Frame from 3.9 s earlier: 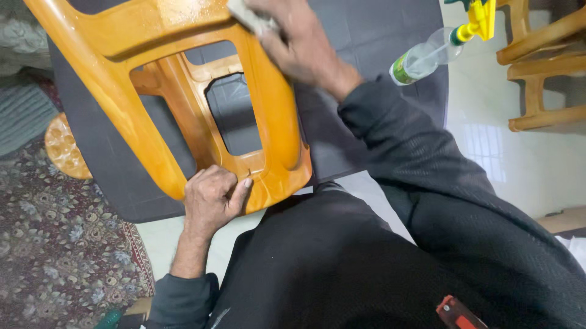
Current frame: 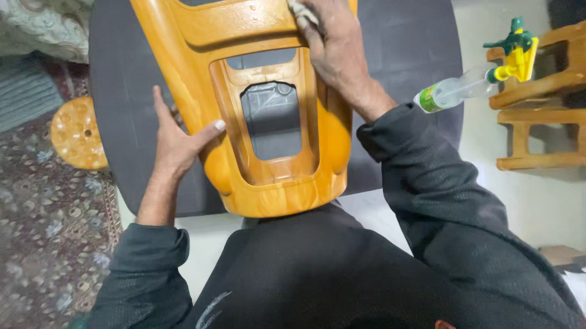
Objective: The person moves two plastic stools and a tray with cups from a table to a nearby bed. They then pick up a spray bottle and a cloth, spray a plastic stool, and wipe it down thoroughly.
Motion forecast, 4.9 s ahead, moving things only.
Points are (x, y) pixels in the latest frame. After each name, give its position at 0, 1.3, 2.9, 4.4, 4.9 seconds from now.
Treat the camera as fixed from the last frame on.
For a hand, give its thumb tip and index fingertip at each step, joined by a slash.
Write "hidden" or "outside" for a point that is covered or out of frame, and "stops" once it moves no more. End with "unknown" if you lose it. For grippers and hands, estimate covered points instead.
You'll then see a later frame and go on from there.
off-white cleaning cloth: (302, 13) outside (172, 26) outside outside
left hand: (220, 124)/(154, 84) (251, 130)/(182, 87) (256, 128)/(191, 86) (253, 129)/(197, 85) (255, 130)/(200, 86)
right hand: (299, 28)/(301, 12) (186, 21)/(170, 4) outside (277, 37)/(256, 3) (352, 22)/outside

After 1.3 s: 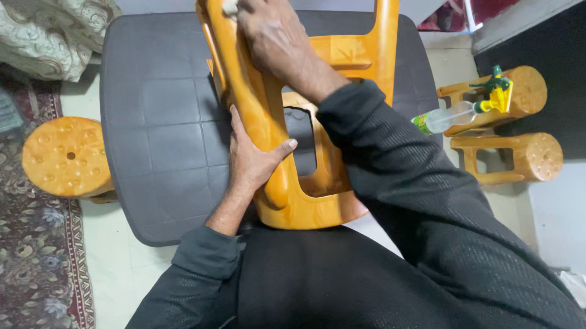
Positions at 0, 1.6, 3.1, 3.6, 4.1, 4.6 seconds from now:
orange plastic stool: (298, 110) (299, 109) (302, 108) (305, 111) stops
off-white cleaning cloth: (232, 8) (229, 51) (326, 32) (382, 39) (283, 35) (386, 40)
left hand: (294, 144)/(228, 104) (298, 142)/(235, 104) (296, 143)/(243, 103) stops
right hand: (253, 47)/(242, 32) (234, 27)/(232, 15) (323, 66)/(314, 38) (381, 59)/(372, 36) (290, 74)/(273, 52) (388, 43)/(389, 29)

